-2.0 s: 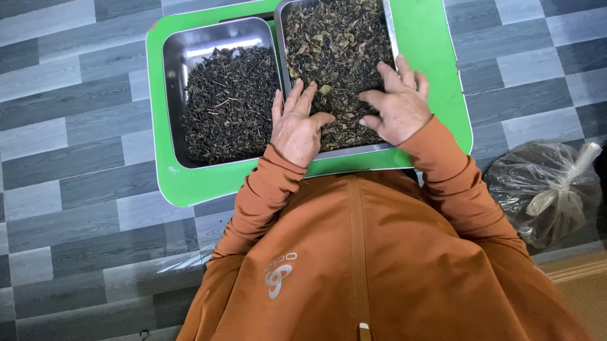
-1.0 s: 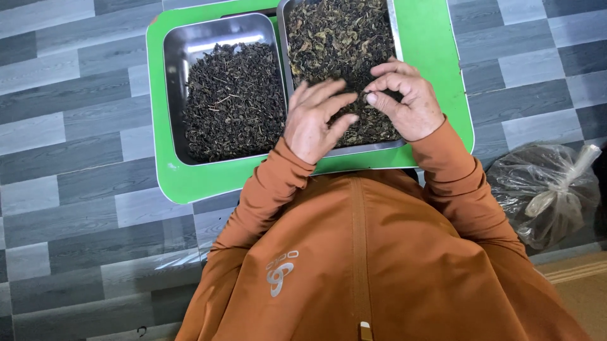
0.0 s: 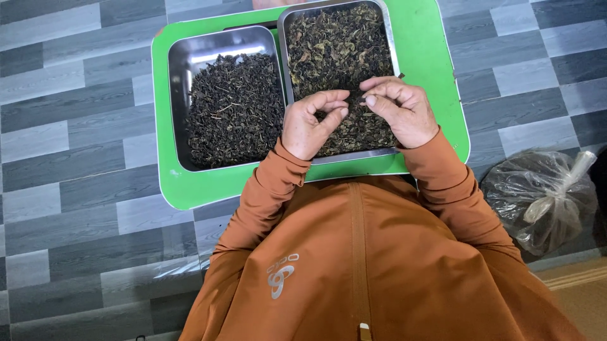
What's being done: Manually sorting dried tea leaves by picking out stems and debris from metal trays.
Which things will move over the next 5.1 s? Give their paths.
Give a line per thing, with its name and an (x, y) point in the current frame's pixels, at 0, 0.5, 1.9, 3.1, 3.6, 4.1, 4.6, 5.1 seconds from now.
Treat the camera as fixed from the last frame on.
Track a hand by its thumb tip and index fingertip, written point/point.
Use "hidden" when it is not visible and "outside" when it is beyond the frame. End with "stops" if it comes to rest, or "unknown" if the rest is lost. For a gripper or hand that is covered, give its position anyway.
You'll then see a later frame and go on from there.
left hand: (344, 111)/(348, 97) (337, 105)/(343, 96) (311, 109)/(316, 106) (365, 111)/(368, 84) (361, 101)/(367, 87) (263, 96)/(260, 82) (223, 107)/(210, 87) (336, 114)/(335, 106)
right hand: (367, 101)/(366, 101) (358, 105)/(356, 106) (373, 111)/(377, 106) (377, 93)/(373, 93) (367, 95)/(368, 99) (376, 114)/(386, 98) (379, 121)/(383, 113) (390, 88)/(388, 92)

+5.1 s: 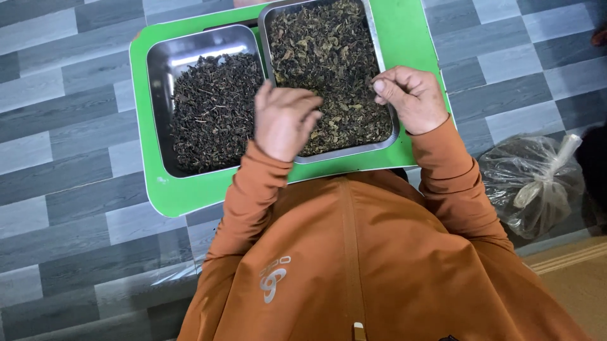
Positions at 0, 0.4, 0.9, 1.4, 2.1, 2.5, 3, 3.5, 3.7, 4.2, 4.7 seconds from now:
dried tea leaf with stem: hidden hidden hidden hidden (352, 93) (351, 100) (349, 103) (345, 99) (338, 97) hidden hidden
left hand: (321, 110)/(320, 102) (334, 118)/(336, 106) (324, 117)/(327, 108) (326, 119)/(329, 110) (345, 119)/(345, 96) (348, 110)/(348, 90) (349, 110)/(345, 85) (339, 105)/(338, 79) (332, 103)/(334, 82) (215, 101)/(217, 93) (210, 103)/(201, 90)
right hand: (374, 82)/(372, 85) (371, 84)/(365, 86) (370, 88)/(367, 84) (365, 101)/(364, 89) (358, 98)/(357, 89) (355, 97)/(350, 88) (353, 102)/(354, 91) (355, 98)/(353, 91) (363, 93)/(362, 87) (377, 114)/(381, 107) (376, 95)/(377, 93)

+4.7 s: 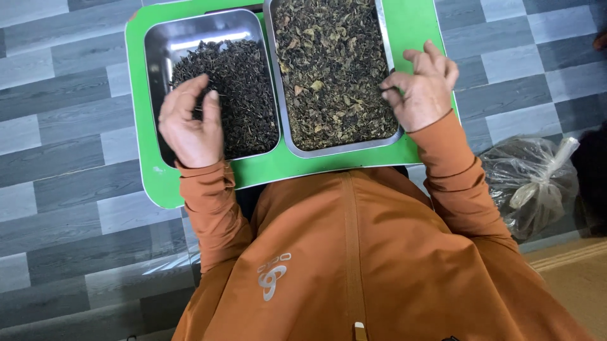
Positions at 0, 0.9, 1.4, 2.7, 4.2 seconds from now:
dried tea leaf with stem: hidden (378, 81) (367, 97) (355, 99) hidden
left hand: (214, 95)/(205, 80) (292, 94)/(293, 85) (362, 107)/(366, 89) (355, 104)/(355, 95) (329, 114)/(327, 110)
right hand: (385, 93)/(386, 91) (379, 86)/(383, 83) (370, 100)/(367, 99) (358, 101)/(360, 96) (364, 112)/(356, 107)

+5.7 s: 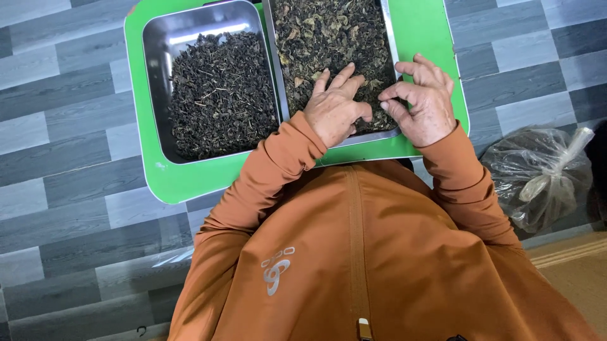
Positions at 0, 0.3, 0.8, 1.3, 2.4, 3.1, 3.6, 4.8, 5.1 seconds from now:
dark dried tea leaf piece: hidden hidden hidden hidden hidden (341, 117) (360, 91) (349, 86) hidden
left hand: (344, 129)/(364, 122) (347, 132)/(362, 122) (348, 119)/(354, 116) (352, 131)/(356, 129) (356, 111)/(352, 93) (220, 93)/(214, 89) (225, 90)/(213, 77) (336, 93)/(338, 90) (311, 88)/(310, 89)
right hand: (385, 109)/(384, 100) (385, 110)/(384, 102) (381, 114)/(380, 105) (381, 113)/(381, 105) (367, 91)/(369, 89) (351, 121)/(340, 117) (365, 91)/(361, 89) (361, 90)/(360, 84) (368, 109)/(367, 103)

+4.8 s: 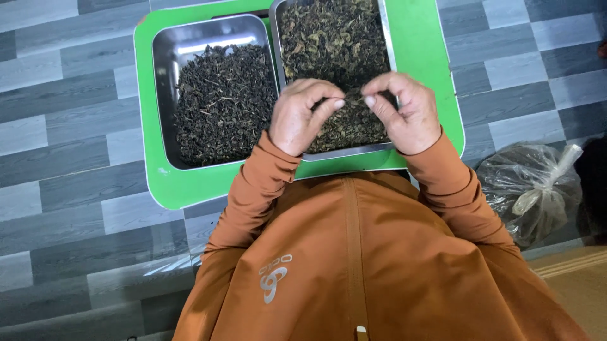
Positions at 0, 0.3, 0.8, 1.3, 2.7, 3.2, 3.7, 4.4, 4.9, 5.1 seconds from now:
left hand: (341, 101)/(343, 99) (315, 97)/(314, 98) (318, 106)/(317, 106) (324, 111)/(321, 107) (323, 113)/(321, 110) (324, 113)/(322, 111) (332, 105)/(335, 105) (339, 104)/(337, 102) (326, 104)/(327, 100) (323, 104)/(326, 100)
right hand: (364, 100)/(364, 94) (370, 118)/(368, 112) (360, 99)/(365, 100) (368, 130)/(371, 113) (380, 109)/(374, 110) (373, 110)/(374, 108) (366, 97)/(366, 88) (376, 92)/(370, 92) (393, 116)/(375, 121) (408, 91)/(392, 86)

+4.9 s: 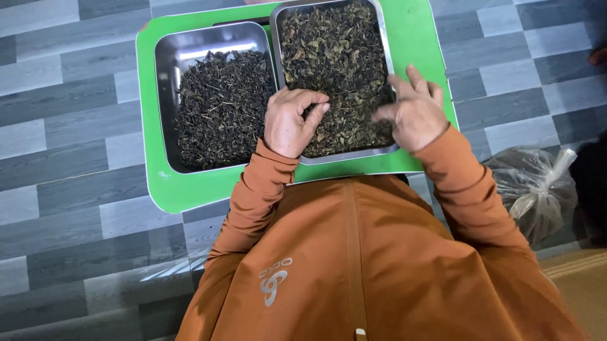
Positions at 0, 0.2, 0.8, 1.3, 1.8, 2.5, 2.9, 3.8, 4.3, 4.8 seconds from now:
right hand: (391, 119)/(373, 123) (404, 94)/(390, 89) (420, 122)/(455, 86) (402, 118)/(436, 77) (371, 78)/(380, 52) (355, 95)/(361, 76) (353, 99)/(359, 76) (351, 104)/(357, 89) (352, 109)/(356, 101) (362, 93)/(360, 78)

